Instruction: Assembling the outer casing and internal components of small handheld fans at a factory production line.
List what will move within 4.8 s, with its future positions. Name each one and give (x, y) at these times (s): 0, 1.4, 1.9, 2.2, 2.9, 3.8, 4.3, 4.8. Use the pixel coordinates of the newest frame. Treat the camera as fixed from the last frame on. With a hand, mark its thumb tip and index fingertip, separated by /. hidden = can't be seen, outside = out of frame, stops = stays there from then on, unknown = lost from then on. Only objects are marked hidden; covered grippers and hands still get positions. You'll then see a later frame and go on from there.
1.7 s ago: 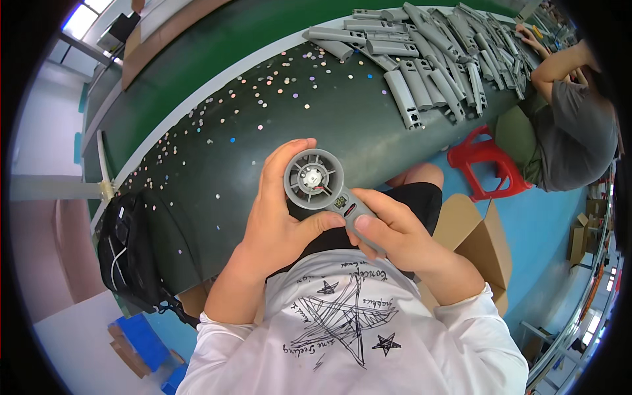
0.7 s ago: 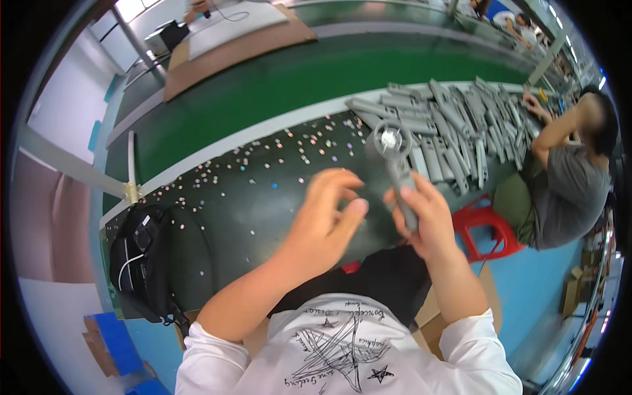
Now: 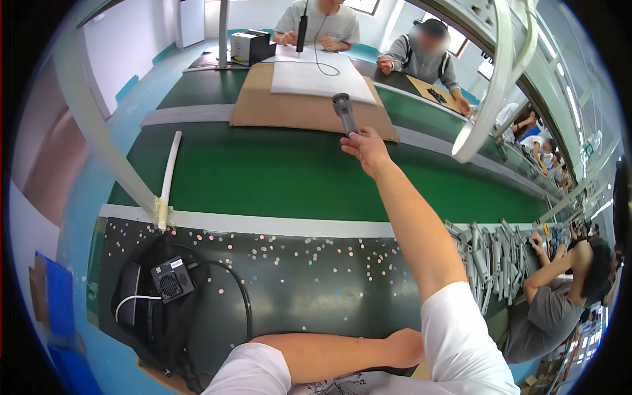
gray handheld fan with closed handle: (346, 116) (381, 101) (381, 101) (381, 101) hidden hidden hidden hidden
left hand: (426, 352)/(423, 351) (409, 366)/(400, 360) (408, 366)/(401, 359) (406, 366)/(400, 360) (402, 365)/(399, 361) (404, 366)/(400, 360) stops
right hand: (350, 136)/(352, 134) (339, 247)/(333, 239) (339, 246)/(334, 239) (337, 247)/(332, 242) (334, 246)/(330, 242) (334, 244)/(331, 241) (336, 245)/(331, 242) (341, 247)/(336, 241)

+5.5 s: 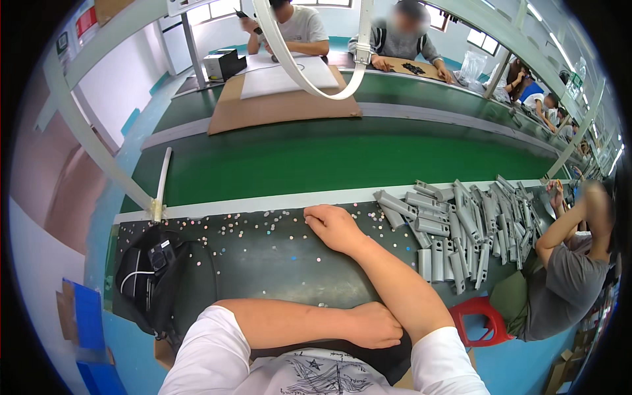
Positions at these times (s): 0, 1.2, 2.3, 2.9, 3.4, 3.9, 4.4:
left hand: (394, 343)/(386, 336) (381, 342)/(376, 336) stops
right hand: (309, 219)/(306, 213) (299, 218)/(296, 217) stops

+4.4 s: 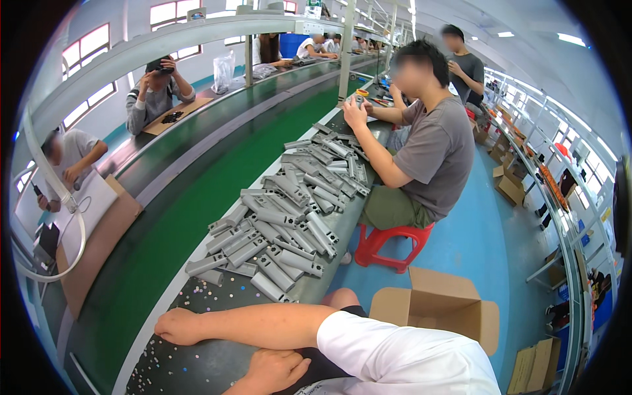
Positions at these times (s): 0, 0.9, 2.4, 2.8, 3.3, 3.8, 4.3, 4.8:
left hand: (308, 364)/(296, 368) (313, 360)/(299, 364) (314, 360)/(300, 362) (315, 359)/(301, 362) (314, 360)/(300, 363) (311, 362)/(300, 363) (326, 377)/(318, 376) (336, 367)/(338, 359)

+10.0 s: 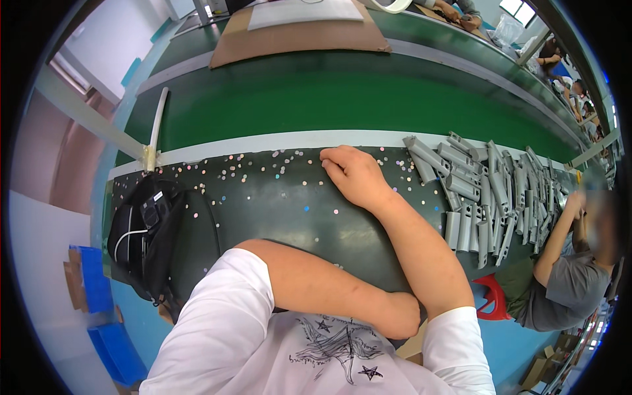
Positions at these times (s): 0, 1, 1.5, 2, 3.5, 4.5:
right hand: (329, 163)/(324, 157) (336, 163)/(326, 163) (335, 161)/(325, 152) (331, 163)/(323, 154) (320, 164)/(315, 160) (315, 165)/(310, 157)

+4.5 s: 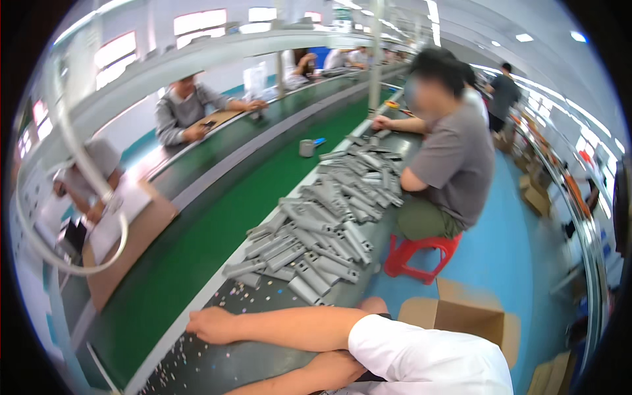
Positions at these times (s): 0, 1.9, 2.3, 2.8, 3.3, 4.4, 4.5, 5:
gray handheld fan with exposed blue battery: (310, 146) (288, 314) (278, 374) (272, 394) outside outside outside outside
gray plastic handle cover: (305, 291) (305, 291) (305, 291) (307, 292) (294, 335) (281, 371) (281, 392) (276, 393)
left hand: (365, 369)/(368, 361) (273, 313)/(292, 299) (269, 363)/(287, 347) (284, 388)/(287, 366) outside/(281, 370) outside/(258, 377) outside/(258, 376) outside/(260, 375)
right hand: (200, 334)/(194, 332) (271, 288)/(292, 272) (309, 317)/(300, 306) (325, 306)/(325, 292) (318, 328)/(306, 319) (311, 378)/(292, 372) (315, 393)/(294, 389) outside/(288, 393)

